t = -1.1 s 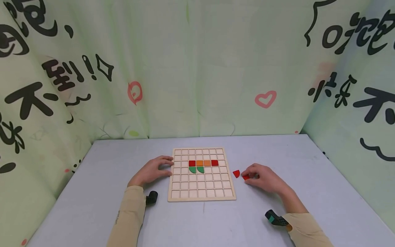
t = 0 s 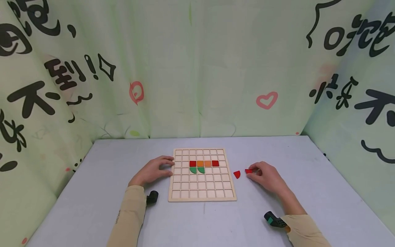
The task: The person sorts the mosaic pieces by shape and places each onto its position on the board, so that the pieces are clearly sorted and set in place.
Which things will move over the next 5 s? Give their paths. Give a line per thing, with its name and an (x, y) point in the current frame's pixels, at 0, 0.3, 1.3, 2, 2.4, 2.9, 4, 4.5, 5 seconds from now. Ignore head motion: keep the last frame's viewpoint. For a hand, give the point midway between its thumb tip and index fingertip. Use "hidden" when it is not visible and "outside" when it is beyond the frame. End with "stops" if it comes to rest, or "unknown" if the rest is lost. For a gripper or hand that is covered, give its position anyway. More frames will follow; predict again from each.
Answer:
red quarter-circle mosaic piece: (249, 171) (248, 173) (246, 171) (231, 166) (219, 167) (214, 168) (208, 170) stops
right hand: (252, 171) (252, 171) (250, 170) (237, 167) (225, 167) (219, 168) (214, 170) stops

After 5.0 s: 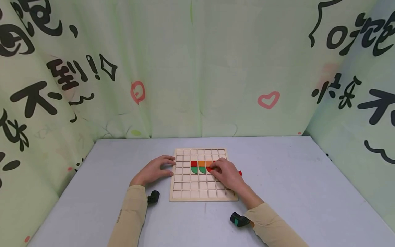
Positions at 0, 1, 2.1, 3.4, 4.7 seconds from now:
right hand: (215, 169) (217, 168) (245, 162) (244, 174) (244, 175)

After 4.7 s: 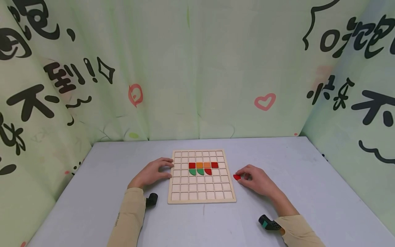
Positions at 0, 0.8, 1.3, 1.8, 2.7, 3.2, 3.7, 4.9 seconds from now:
red quarter-circle mosaic piece: (237, 177) (237, 176) (234, 174) (229, 176) (224, 171) (220, 171) (216, 171) (215, 171)
right hand: (242, 176) (242, 175) (238, 174) (234, 175) (229, 170) (225, 170) (222, 171) (221, 170)

